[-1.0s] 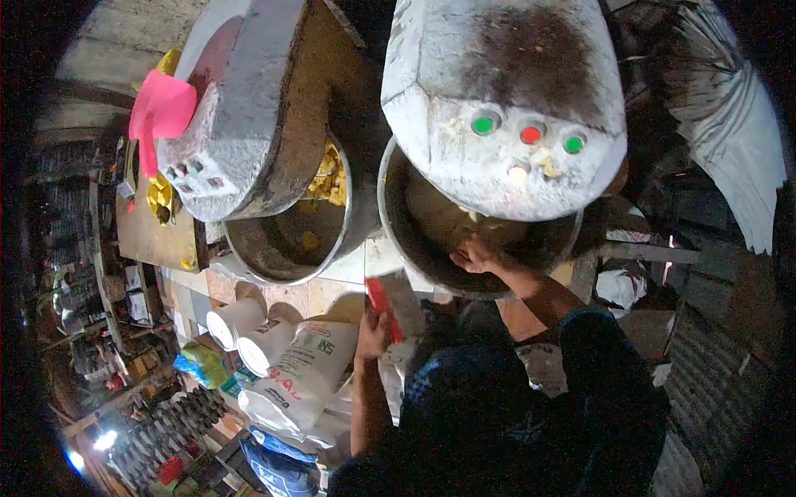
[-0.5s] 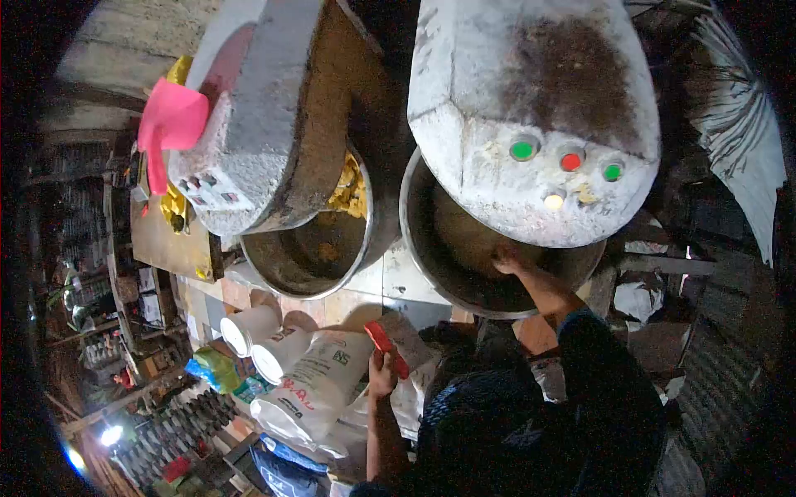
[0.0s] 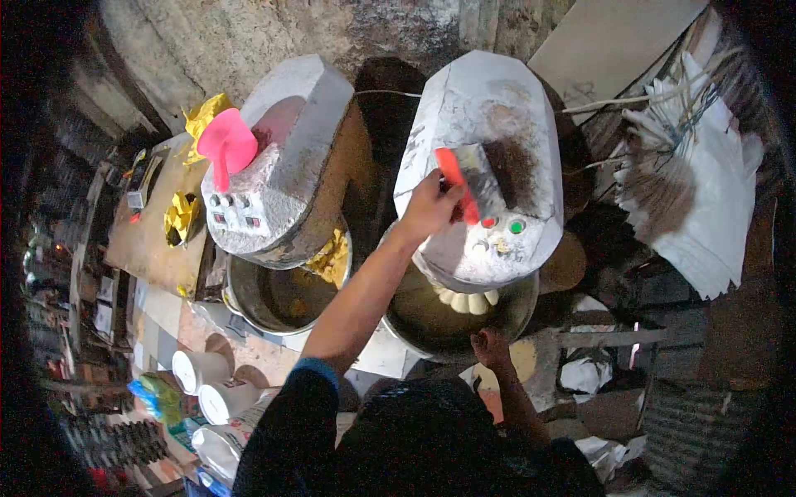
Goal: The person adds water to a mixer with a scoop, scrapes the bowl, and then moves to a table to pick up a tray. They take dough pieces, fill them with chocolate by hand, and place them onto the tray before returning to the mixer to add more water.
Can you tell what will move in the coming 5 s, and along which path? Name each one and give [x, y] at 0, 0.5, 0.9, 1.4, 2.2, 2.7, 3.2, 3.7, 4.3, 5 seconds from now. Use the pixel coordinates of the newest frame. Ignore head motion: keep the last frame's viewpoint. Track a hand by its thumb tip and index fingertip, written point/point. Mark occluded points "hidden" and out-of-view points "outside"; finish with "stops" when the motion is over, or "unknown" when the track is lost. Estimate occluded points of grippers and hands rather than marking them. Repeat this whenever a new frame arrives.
red-handled metal dough scraper: [469, 184] [489, 177] stops
pink plastic water scoop: [226, 142] [226, 142] [231, 142] [238, 182] [379, 340] [394, 337] stops
left hand: [459, 186]/[454, 182] [364, 266]/[371, 252] [280, 363]/[277, 361] [297, 405]/[303, 406] [336, 409]/[338, 408] [338, 401]/[340, 401] [335, 410]/[340, 409] [340, 411]/[341, 410] [346, 418]/[343, 414] [345, 411]/[344, 412]
right hand: [469, 337]/[480, 332] [408, 307]/[411, 305] [216, 140]/[223, 152] [225, 199]/[240, 212] [408, 354]/[407, 351] [428, 356]/[423, 344] [426, 356]/[421, 343] [420, 358]/[420, 354] [420, 357]/[423, 357] [420, 353]/[426, 360]

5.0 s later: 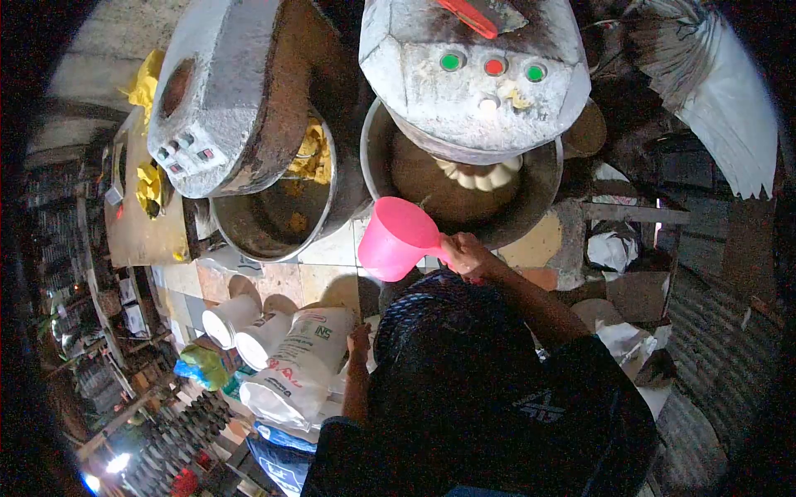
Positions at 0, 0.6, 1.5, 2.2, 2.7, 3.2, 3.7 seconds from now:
right hand: [435, 248]/[444, 254] [438, 249]/[442, 251] [435, 248]/[432, 243] [435, 241]/[443, 257] [435, 248]/[441, 253] [434, 238]/[445, 258] [431, 256]/[436, 245]

